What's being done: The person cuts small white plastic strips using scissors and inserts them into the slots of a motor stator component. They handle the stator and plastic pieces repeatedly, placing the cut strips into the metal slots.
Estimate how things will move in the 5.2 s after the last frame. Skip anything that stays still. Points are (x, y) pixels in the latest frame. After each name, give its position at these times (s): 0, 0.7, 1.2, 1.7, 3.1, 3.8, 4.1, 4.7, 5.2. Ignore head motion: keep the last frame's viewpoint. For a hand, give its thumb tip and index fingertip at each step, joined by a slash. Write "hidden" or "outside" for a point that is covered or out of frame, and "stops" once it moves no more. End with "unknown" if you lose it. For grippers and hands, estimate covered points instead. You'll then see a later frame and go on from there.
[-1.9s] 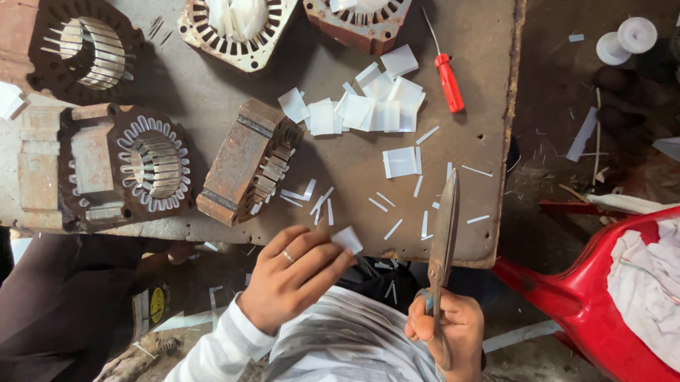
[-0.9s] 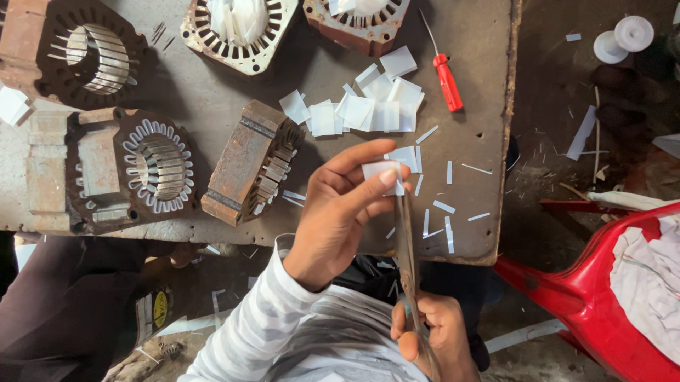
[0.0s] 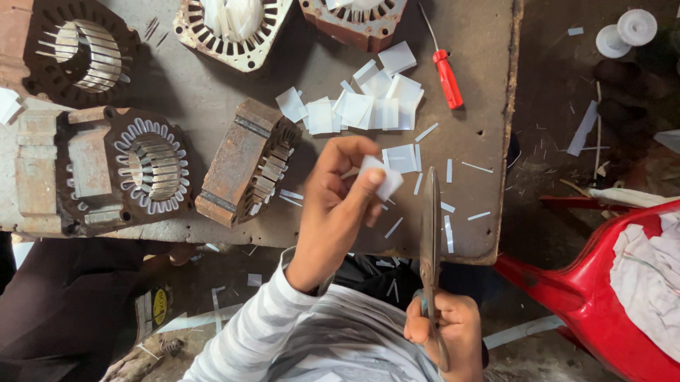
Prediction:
large metal scissors: (430, 265) (409, 276) (417, 270) (422, 265) (418, 281) (410, 279) (418, 275) (421, 272) (426, 278)
white plastic piece: (380, 177) (377, 171) (396, 190) (361, 157) (322, 123) stops
white plastic piece: (401, 159) (401, 159) (401, 159) (401, 159) (387, 177) (386, 174) (399, 189) (394, 190) (395, 185)
left hand: (375, 174)/(374, 159) (377, 173)/(385, 144) (404, 192)/(412, 171) (366, 164)/(375, 139) (391, 182)/(398, 164) (390, 176)/(396, 147) (408, 191)/(416, 169) (394, 174)/(397, 161) (385, 177)/(399, 161)
right hand: (407, 326)/(414, 325) (406, 351)/(403, 329) (409, 350)/(407, 323) (396, 319)/(412, 324) (404, 351)/(406, 331) (409, 354)/(402, 330) (410, 357)/(404, 324) (396, 329)/(411, 332) (419, 356)/(412, 331)

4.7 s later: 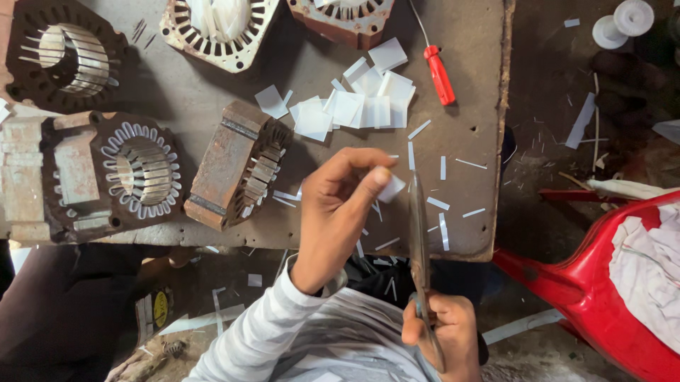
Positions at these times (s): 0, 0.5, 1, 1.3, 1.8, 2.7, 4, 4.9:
large metal scissors: (420, 268) (424, 274) (411, 276) (417, 272) (424, 265) (438, 264) (421, 275) (417, 268)
white plastic piece: (389, 187) (389, 182) (385, 177) (396, 193) (356, 155) hidden (337, 142) (337, 142)
white plastic piece: (347, 109) (347, 109) (347, 109) (347, 109) (347, 109) hidden (387, 175) (397, 190)
white plastic piece: (376, 111) (376, 111) (376, 111) (376, 111) (376, 111) (373, 122) (375, 131) (375, 131)
left hand: (388, 170)/(392, 157) (380, 174)/(394, 157) (389, 179)/(397, 153) (405, 196)/(413, 174) (349, 167)/(360, 136) (362, 147)/(364, 121) (382, 173)/(396, 158) (408, 190)/(417, 168)
right hand: (395, 326)/(410, 329) (417, 353)/(411, 328) (406, 355)/(402, 328) (400, 349)/(405, 325) (399, 318)/(411, 327) (410, 308)/(416, 320) (415, 347)/(407, 326) (399, 335)/(406, 322)

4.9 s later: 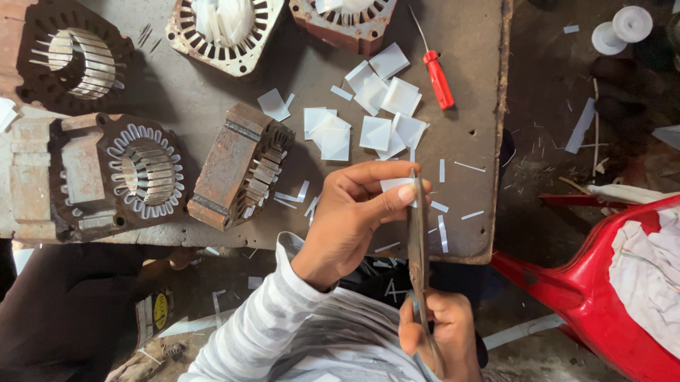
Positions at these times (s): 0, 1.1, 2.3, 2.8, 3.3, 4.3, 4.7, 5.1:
large metal scissors: (419, 270) (416, 276) (436, 263) (440, 259) (439, 257) (438, 259) (426, 269) (413, 271)
white plastic piece: (397, 191) (381, 172) hidden hidden hidden (335, 133) stops
white plastic piece: (375, 133) (375, 133) (375, 133) (380, 132) (393, 147) (386, 162) (393, 168) (383, 166)
left hand: (409, 190)/(418, 169) (388, 173)/(395, 151) (338, 134)/(345, 107) (386, 143)/(390, 106) (394, 161)/(398, 110) (393, 156)/(404, 152) (383, 162)/(400, 144) (387, 165)/(393, 137)
right hand: (400, 337)/(407, 323) (412, 351)/(407, 330) (409, 315)/(421, 323) (418, 309)/(423, 317) (419, 304)/(419, 312) (411, 309)/(417, 313) (418, 343)/(412, 320) (414, 349)/(407, 328)

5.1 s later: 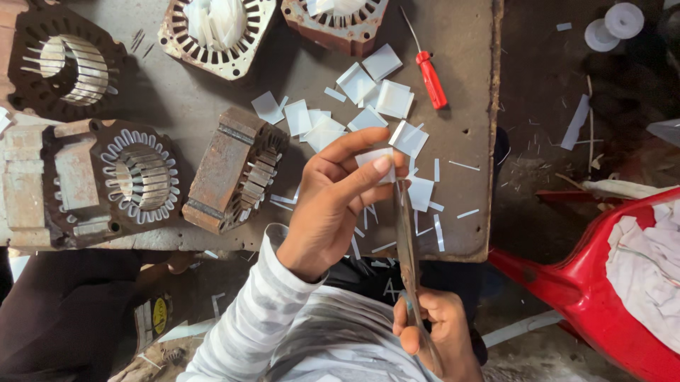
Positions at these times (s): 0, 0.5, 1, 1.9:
large metal scissors: (409, 270) (417, 266) (426, 264) (404, 271)
white plastic piece: (376, 166) (396, 187) (380, 172) (379, 171)
left hand: (380, 165)/(386, 136) (407, 188)/(414, 168) (375, 162)/(369, 152) (384, 169)/(391, 144)
right hand: (411, 348)/(405, 326) (404, 341)/(408, 324) (400, 323)/(414, 323) (406, 349)/(400, 325)

